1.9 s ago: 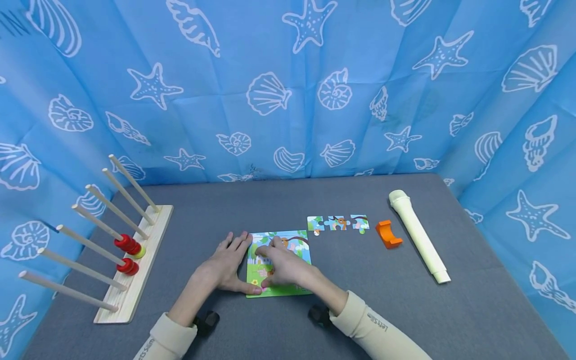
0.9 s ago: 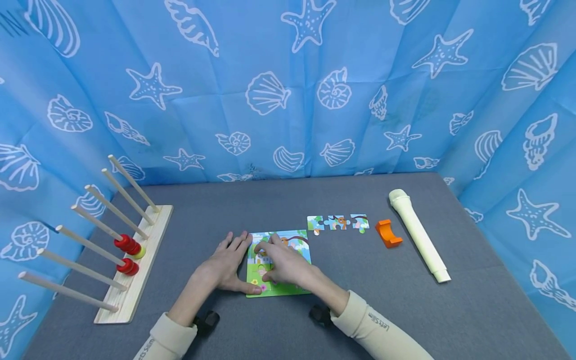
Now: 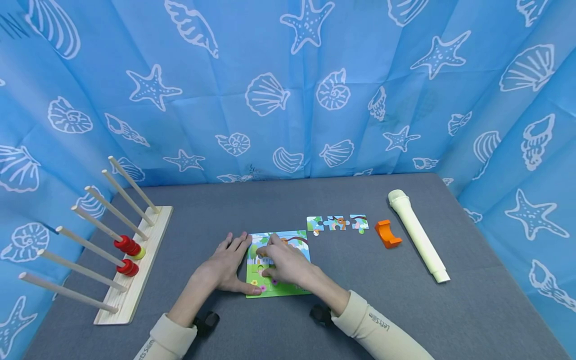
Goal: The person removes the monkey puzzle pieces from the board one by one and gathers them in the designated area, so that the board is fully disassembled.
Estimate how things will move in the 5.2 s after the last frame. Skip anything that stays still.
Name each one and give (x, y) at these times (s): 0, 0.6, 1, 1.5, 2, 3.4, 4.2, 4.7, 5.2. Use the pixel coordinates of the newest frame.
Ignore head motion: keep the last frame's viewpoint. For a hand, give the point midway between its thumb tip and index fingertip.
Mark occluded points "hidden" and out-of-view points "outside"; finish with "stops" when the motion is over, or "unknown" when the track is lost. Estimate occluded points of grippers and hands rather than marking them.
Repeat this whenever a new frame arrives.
puzzle piece with a house: (262, 261) (268, 259) (291, 251) (318, 245) (318, 247) (318, 249) hidden hidden (320, 247)
right hand: (263, 265) (270, 260) (289, 253) (321, 248) (321, 250) (322, 250) (306, 250) (290, 256) (282, 262)

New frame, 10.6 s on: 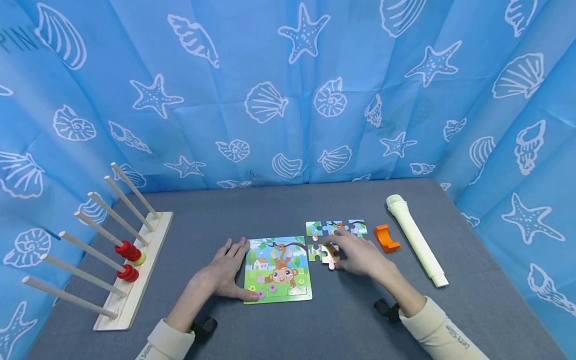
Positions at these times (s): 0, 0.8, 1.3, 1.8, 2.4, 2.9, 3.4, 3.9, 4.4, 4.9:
right hand: (333, 256) (343, 254) (339, 255) (338, 253) (339, 254) (332, 251) (316, 257) (305, 262) (296, 268) (294, 270)

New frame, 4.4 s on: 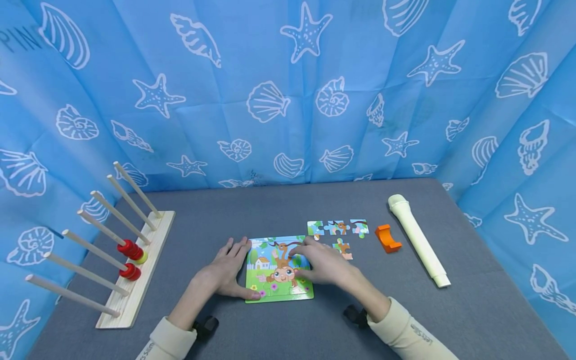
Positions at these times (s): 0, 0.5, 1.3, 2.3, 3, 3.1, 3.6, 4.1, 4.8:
puzzle piece with sky, bushes and monkey's eye: (298, 264) (297, 264) (296, 264) (296, 264) (297, 263) (300, 262) (321, 255) (351, 250) (364, 250)
right hand: (298, 267) (295, 270) (295, 270) (294, 269) (297, 267) (300, 266) (323, 258) (347, 252) (362, 252)

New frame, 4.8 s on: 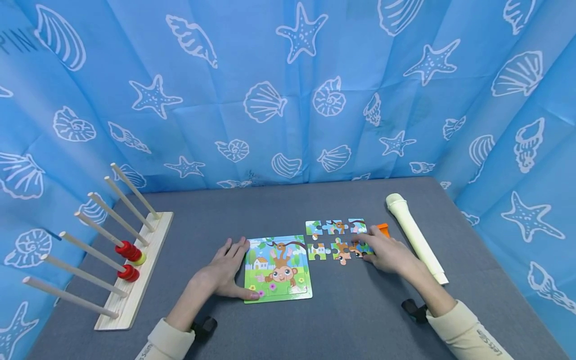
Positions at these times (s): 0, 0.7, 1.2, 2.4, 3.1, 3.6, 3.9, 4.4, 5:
right hand: (360, 251) (359, 251) (353, 252) (285, 272) (261, 294) (261, 296) (260, 295) (259, 295) (262, 290)

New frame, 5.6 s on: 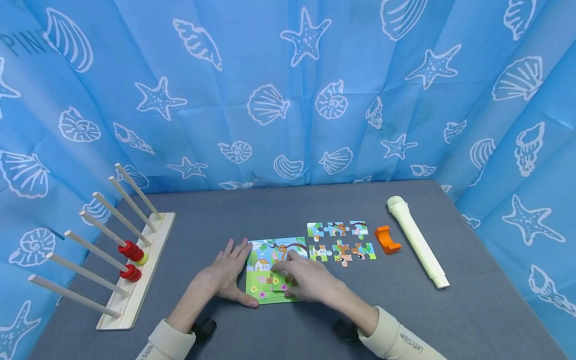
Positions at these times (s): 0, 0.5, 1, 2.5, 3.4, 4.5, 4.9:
green puzzle piece with flowers: (282, 283) (309, 277) (320, 274) stops
right hand: (282, 285) (310, 280) (323, 279) (311, 277) (283, 291) (280, 296) (279, 295)

